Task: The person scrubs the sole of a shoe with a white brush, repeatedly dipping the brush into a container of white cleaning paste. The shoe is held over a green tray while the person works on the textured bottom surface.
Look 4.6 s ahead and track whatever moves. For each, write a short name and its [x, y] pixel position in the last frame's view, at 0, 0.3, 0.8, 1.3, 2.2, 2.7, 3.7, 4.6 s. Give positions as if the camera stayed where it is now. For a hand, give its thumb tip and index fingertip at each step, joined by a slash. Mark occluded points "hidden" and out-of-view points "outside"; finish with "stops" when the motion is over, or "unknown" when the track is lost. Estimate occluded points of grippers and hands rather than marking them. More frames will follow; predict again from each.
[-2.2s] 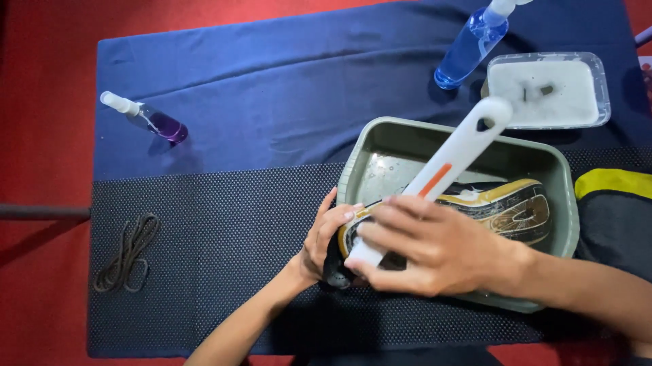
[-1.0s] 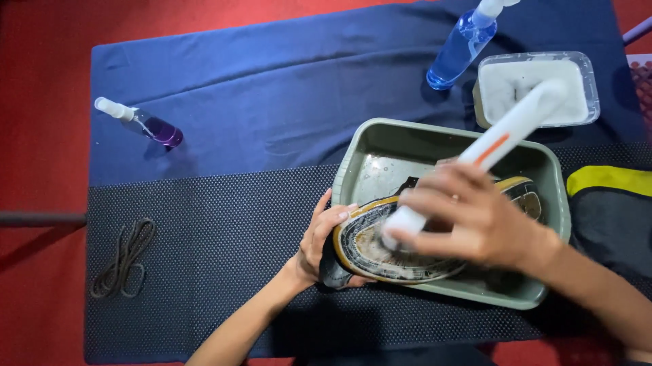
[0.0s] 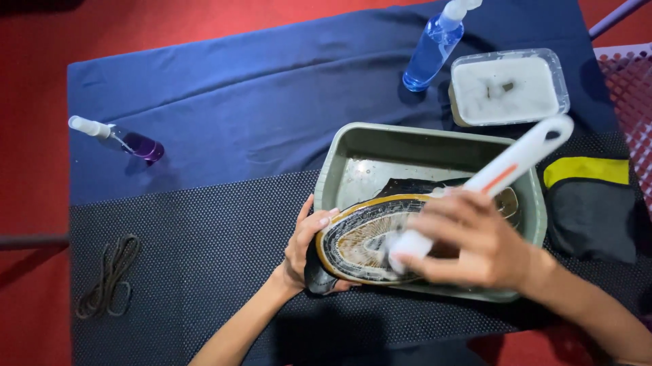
white scrub brush with orange stripe: [482, 187] [495, 195] [518, 184] [555, 184] [582, 198] [582, 183] [512, 177] [431, 168]
right hand: [412, 253]/[408, 258] [425, 260]/[413, 264] [445, 236]/[441, 236] [505, 239]/[472, 223] [503, 241]/[482, 229] [514, 215]/[482, 203] [451, 236]/[429, 209] [389, 252]/[352, 217]

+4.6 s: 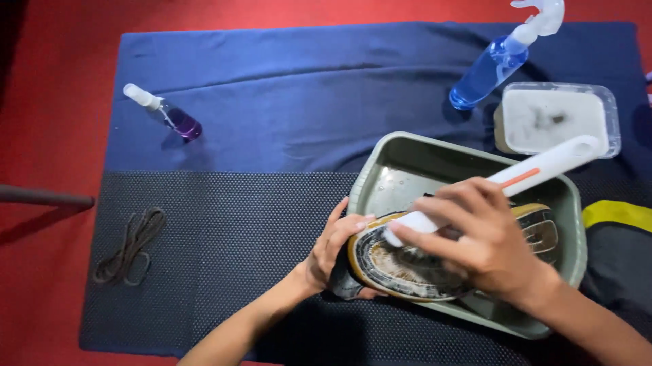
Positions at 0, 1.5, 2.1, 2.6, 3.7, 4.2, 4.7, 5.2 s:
white scrub brush with orange stripe: [493, 188] [458, 200] [469, 205] [481, 210] [528, 226] [579, 202] [585, 197] [578, 205]
left hand: [378, 296]/[361, 229] [377, 282]/[361, 225] [375, 296]/[361, 227] [372, 301]/[362, 229] [380, 299]/[364, 229] stops
right hand: [437, 266]/[396, 226] [383, 271]/[365, 272] [394, 273]/[378, 275] [400, 277]/[384, 279] [447, 285]/[438, 283] [497, 250]/[470, 234] [510, 237]/[469, 219] [515, 244]/[478, 220]

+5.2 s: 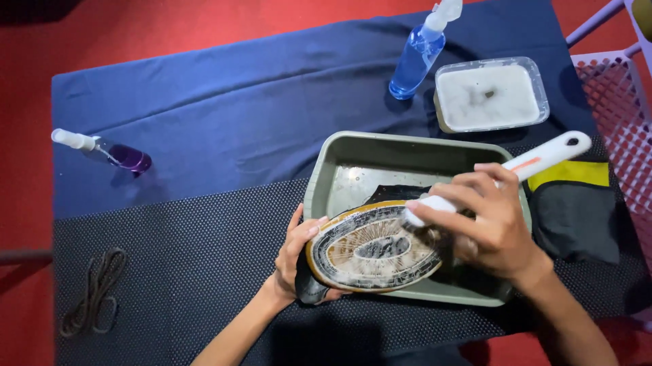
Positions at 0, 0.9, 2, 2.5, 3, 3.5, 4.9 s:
white scrub brush with orange stripe: [499, 176] [496, 199] [512, 213] [532, 211] [503, 224] [511, 221] [505, 192]
right hand: [454, 222]/[417, 205] [452, 266]/[410, 230] [452, 272]/[427, 237] [490, 239]/[451, 230] [451, 278]/[416, 256] [465, 283]/[430, 255] [446, 226]/[412, 218]

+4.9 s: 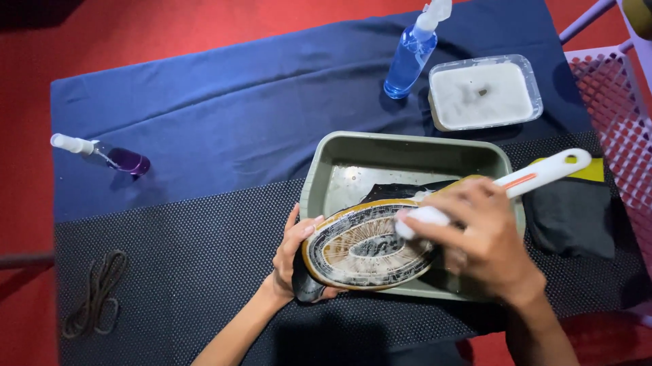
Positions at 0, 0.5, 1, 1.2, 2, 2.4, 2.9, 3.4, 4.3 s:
white scrub brush with orange stripe: [494, 190] [502, 176] [539, 185] [527, 204] [509, 235] [521, 219] [470, 246] [478, 229] [476, 203]
right hand: [438, 225]/[404, 217] [454, 211]/[417, 201] [489, 216]/[452, 195] [480, 257]/[443, 230] [467, 282]/[437, 265] [475, 276]/[441, 246] [424, 269]/[385, 282] [413, 277]/[393, 263] [416, 224]/[390, 214]

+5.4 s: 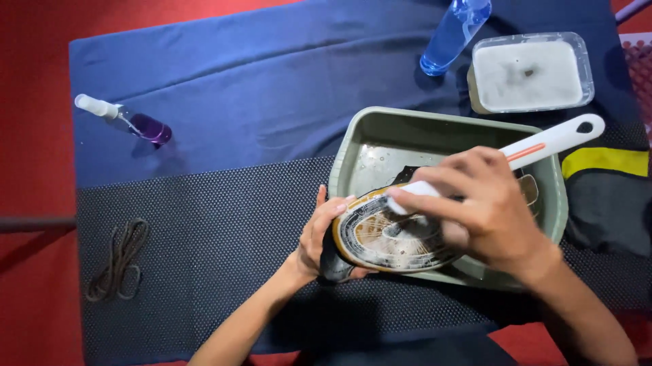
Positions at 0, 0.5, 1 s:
white scrub brush with orange stripe: [497, 162] [499, 156] [458, 155]
right hand: [436, 226]/[396, 193] [466, 203]/[401, 186] [398, 237]/[356, 210]

